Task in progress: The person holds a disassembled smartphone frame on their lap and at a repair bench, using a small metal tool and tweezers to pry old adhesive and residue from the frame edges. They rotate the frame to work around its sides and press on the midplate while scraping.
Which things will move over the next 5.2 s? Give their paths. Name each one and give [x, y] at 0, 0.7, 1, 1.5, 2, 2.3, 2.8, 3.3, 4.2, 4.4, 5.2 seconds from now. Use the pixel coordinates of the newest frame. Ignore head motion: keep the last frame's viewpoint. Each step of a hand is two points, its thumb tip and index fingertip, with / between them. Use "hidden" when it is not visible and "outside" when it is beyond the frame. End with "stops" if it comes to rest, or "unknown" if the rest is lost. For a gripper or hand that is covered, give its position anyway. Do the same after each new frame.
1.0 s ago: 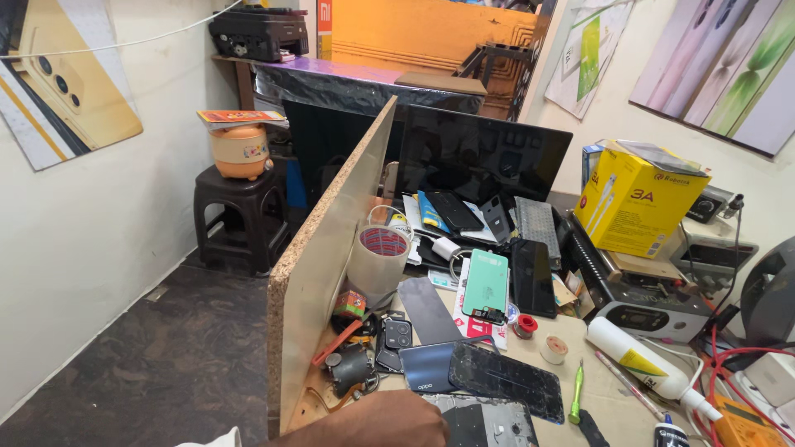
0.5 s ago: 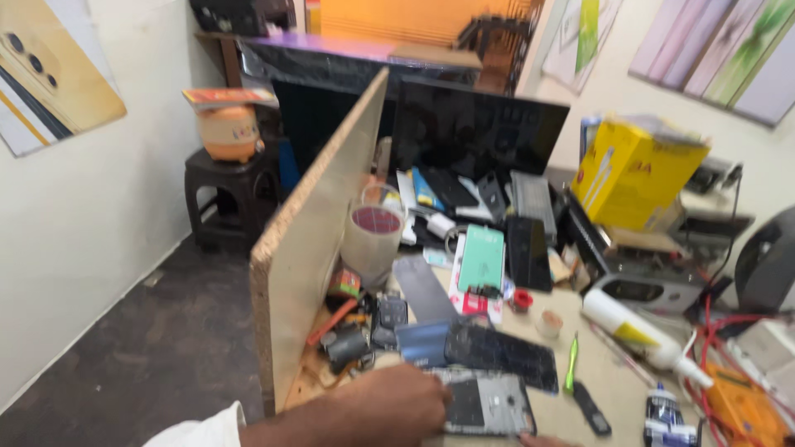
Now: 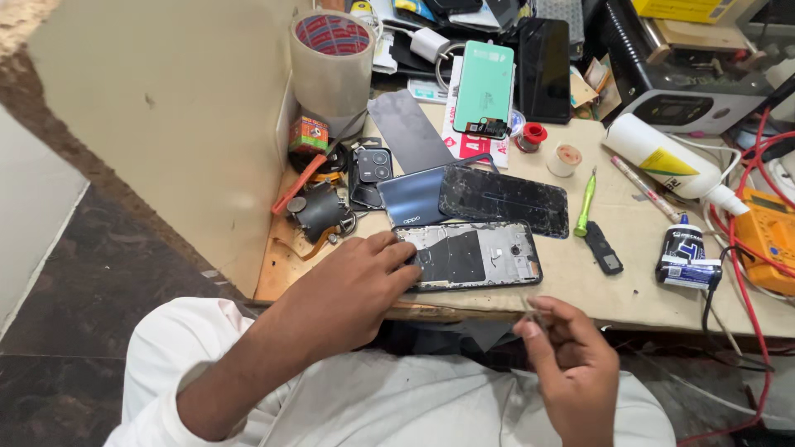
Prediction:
disassembled smartphone frame: [467, 256] [468, 275] [463, 306] [447, 285] [440, 286] stops
metal tweezers: [534, 318] [499, 352] [525, 359] [559, 271] [554, 297] [541, 297] [533, 291] [528, 289] [497, 274] [488, 270] [499, 273]
left hand: [377, 308]/[411, 271] [466, 330]/[445, 256] [441, 367]/[431, 310] [434, 326]/[423, 284] [459, 343]/[466, 282] [463, 344]/[467, 284] [462, 339]/[465, 284] stops
right hand: [530, 328]/[536, 302] [474, 343]/[465, 324] [489, 357]/[489, 321] [529, 282]/[529, 265] [543, 310]/[537, 275] [547, 313]/[519, 281] [543, 306]/[515, 277] [543, 304]/[511, 272] [507, 284]/[479, 258] [497, 278]/[471, 253] [509, 283]/[481, 257]

